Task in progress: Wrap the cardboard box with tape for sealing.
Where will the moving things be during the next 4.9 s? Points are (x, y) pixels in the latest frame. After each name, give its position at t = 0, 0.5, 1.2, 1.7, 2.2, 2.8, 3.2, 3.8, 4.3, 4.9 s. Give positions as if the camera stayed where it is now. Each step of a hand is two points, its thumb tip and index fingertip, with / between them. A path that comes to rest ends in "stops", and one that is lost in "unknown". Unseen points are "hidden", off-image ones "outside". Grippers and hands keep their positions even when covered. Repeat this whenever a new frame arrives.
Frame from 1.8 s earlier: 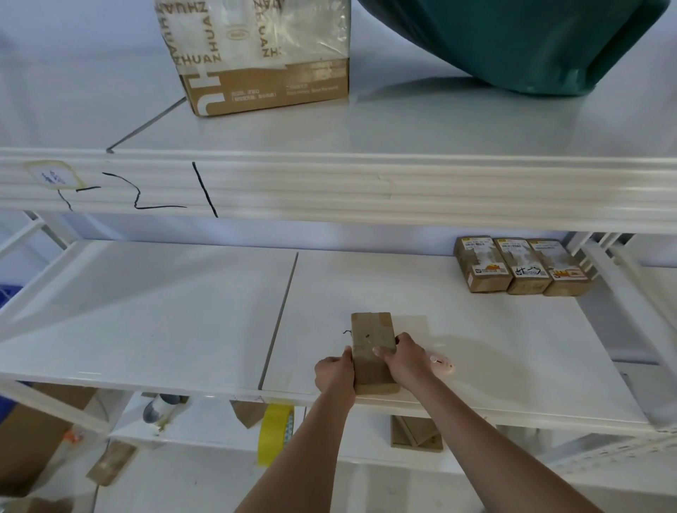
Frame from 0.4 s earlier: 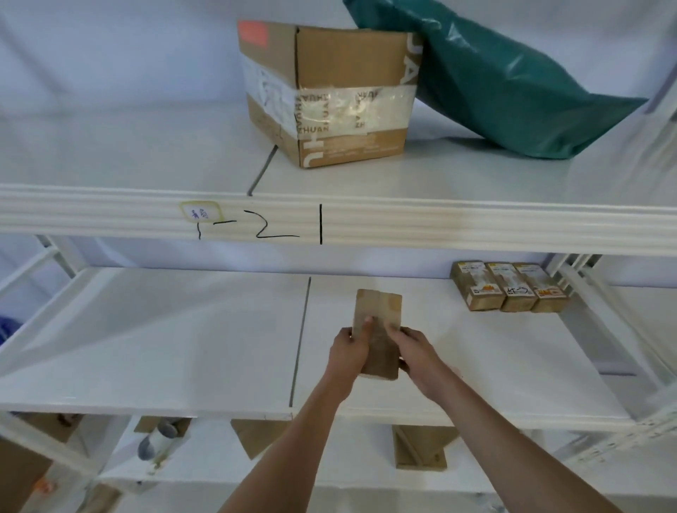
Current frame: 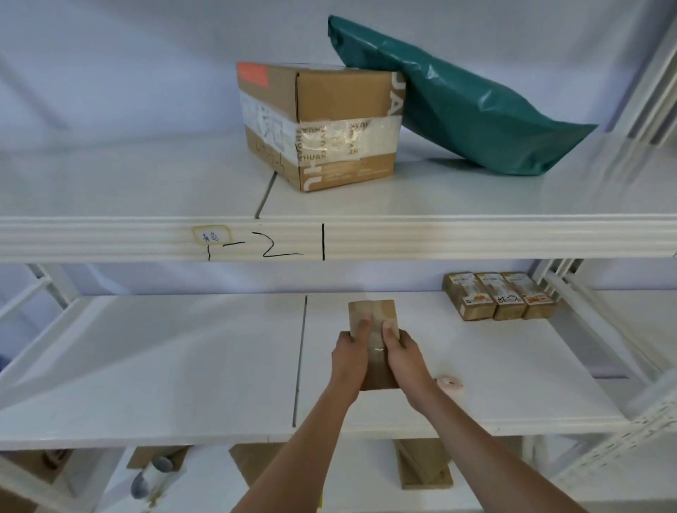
small cardboard box with yellow-orange label: (374, 344) (381, 346) (390, 341) (393, 339) (400, 347) (400, 342) (405, 350) (402, 352) (372, 341) (370, 331)
left hand: (363, 316)/(364, 338) (368, 317)/(369, 339) (386, 331)/(382, 319) (386, 318)/(383, 327) (382, 321)/(397, 333) (382, 310)/(401, 338) (401, 330)/(408, 336) (404, 360)/(394, 341) (367, 341)/(353, 321) (357, 322)/(341, 300)
right hand: (387, 321)/(380, 332) (388, 321)/(392, 338) (413, 317)/(401, 330) (398, 321)/(398, 332) (415, 324)/(409, 340) (404, 312)/(405, 333) (408, 332)/(394, 339) (401, 342)/(396, 339) (386, 330)/(383, 314) (384, 308)/(372, 285)

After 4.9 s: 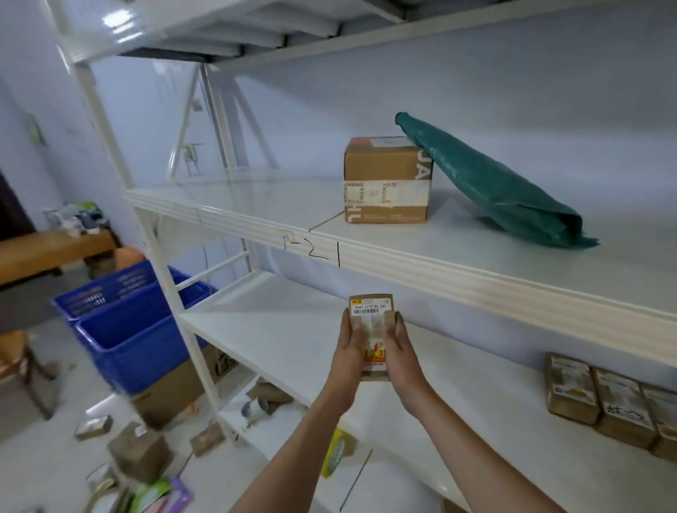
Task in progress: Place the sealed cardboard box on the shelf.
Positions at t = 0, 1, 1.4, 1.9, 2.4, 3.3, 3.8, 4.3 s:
small cardboard box with yellow-orange label: (372, 336) (195, 370) (197, 333) (209, 271) (191, 266) (177, 254) (191, 250) (200, 244)
left hand: (360, 323)/(360, 306) (210, 366)/(215, 346) (213, 341)/(217, 325) (219, 288)/(219, 278) (219, 295)/(227, 283) (209, 294)/(223, 287) (224, 284)/(231, 270) (231, 281)/(238, 266)
right hand: (387, 323)/(391, 305) (237, 359)/(254, 331) (236, 337)/(255, 315) (233, 286)/(243, 276) (229, 291)/(240, 284) (218, 303)/(226, 293) (228, 298)/(239, 283) (236, 287)/(245, 272)

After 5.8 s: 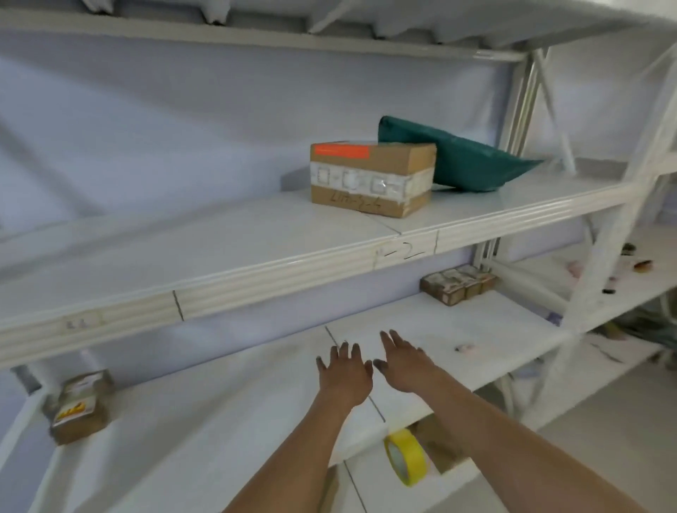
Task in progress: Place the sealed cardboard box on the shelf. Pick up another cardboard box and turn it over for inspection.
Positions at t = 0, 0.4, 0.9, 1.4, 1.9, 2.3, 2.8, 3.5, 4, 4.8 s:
small cardboard box with split taped seam: (441, 288) (441, 288) (441, 288) (441, 288) (441, 288) (441, 288) (445, 288) (466, 313) (439, 328) (444, 362)
left hand: (366, 360)/(352, 341) (448, 317)/(429, 303) (463, 283)/(445, 275) (468, 284)/(449, 278) (463, 285)/(446, 281) (448, 293)/(433, 288) (445, 300)/(430, 294) (464, 313)/(447, 314) (437, 317)/(436, 328) (450, 348)/(434, 356)
right hand: (376, 357)/(384, 329) (466, 313)/(465, 286) (471, 270)/(469, 256) (480, 277)/(476, 264) (469, 286)/(461, 274) (445, 281)/(443, 273) (445, 296)/(444, 282) (471, 311)/(463, 301) (461, 322)/(450, 326) (450, 353)/(447, 354)

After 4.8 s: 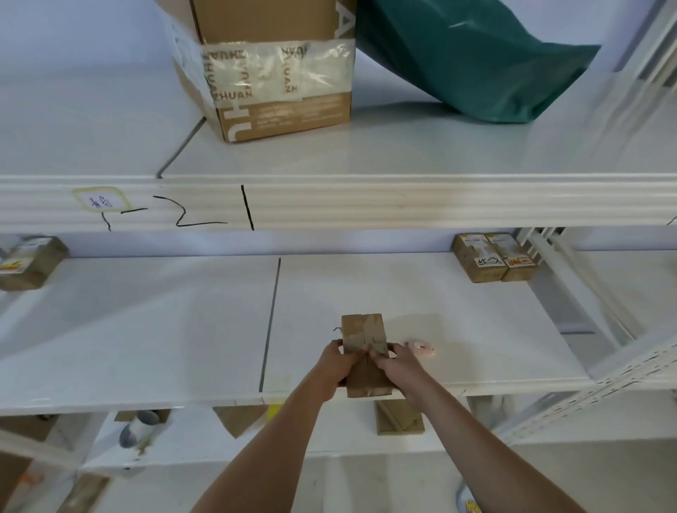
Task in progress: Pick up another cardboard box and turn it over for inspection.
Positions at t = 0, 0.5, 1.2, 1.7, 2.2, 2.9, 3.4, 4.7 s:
left hand: (370, 345)/(355, 343) (363, 350)/(348, 345) (361, 355)/(351, 357) (367, 358)/(348, 361) (362, 360)/(347, 357) (366, 366)/(347, 358) (364, 352)/(345, 341) (328, 341)/(327, 348)
right hand: (368, 350)/(373, 347) (374, 352)/(383, 360) (378, 354)/(385, 354) (372, 357)/(379, 355) (372, 365)/(380, 355) (365, 360)/(380, 357) (370, 337)/(378, 355) (415, 334)/(420, 320)

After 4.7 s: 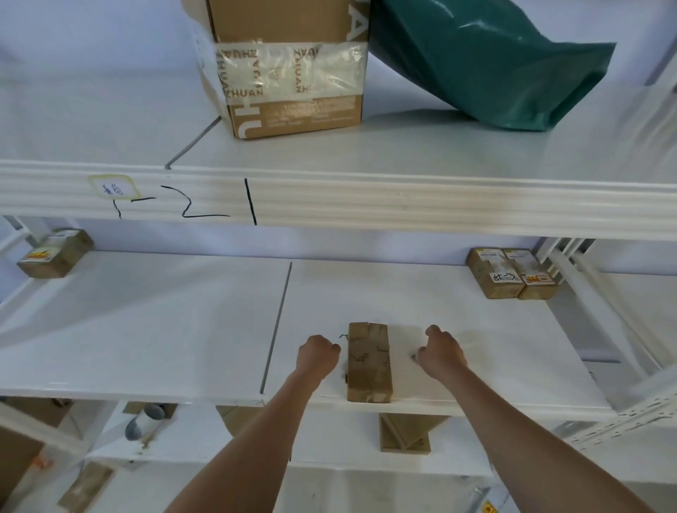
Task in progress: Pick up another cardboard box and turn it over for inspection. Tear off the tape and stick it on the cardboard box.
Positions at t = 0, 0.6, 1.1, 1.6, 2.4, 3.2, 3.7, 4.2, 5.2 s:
yellow tape roll: (281, 421) (281, 421) (281, 421) (281, 421) (267, 436) (248, 459) (250, 460) (260, 457) (214, 434)
small pink box cutter: hidden (424, 359) (425, 357) (420, 334) (305, 355) (310, 366) stops
left hand: (331, 348)/(330, 355) (348, 363)/(345, 362) (331, 364)/(336, 365) (258, 390)/(243, 393) (277, 422)/(274, 422) (275, 410)/(275, 422) (281, 415)/(277, 432) (281, 416)/(283, 434) (261, 386)/(258, 393)
right hand: (421, 347)/(428, 333) (426, 368)/(429, 361) (419, 363)/(432, 362) (420, 338)/(420, 343) (309, 358)/(313, 363) (282, 399)/(293, 411) (271, 410)/(280, 411) (287, 395)/(281, 391) (260, 379)/(275, 374)

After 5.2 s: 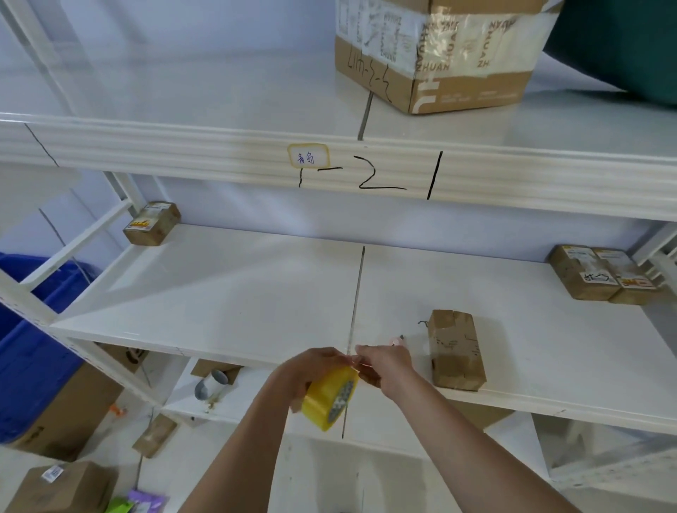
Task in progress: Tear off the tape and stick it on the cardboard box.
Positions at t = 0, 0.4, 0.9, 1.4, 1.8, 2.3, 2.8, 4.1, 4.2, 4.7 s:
yellow tape roll: (330, 397) (345, 382) (402, 363) (417, 337) (408, 335) (397, 328) (401, 325) (390, 343) stops
left hand: (360, 359)/(351, 366) (384, 358)/(374, 356) (427, 334)/(414, 331) (441, 312)/(414, 318) (438, 315)/(404, 314) (430, 311)/(396, 306) (442, 307)/(399, 303) (424, 332)/(392, 317) (420, 332)/(389, 318) (417, 332)/(388, 319)
right hand: (355, 354)/(369, 350) (387, 351)/(388, 355) (453, 318)/(455, 322) (479, 315)/(480, 323) (498, 314)/(498, 321) (500, 322)/(500, 330) (512, 319)/(512, 326) (495, 351)/(499, 359) (494, 349)/(497, 357) (491, 350)/(494, 359)

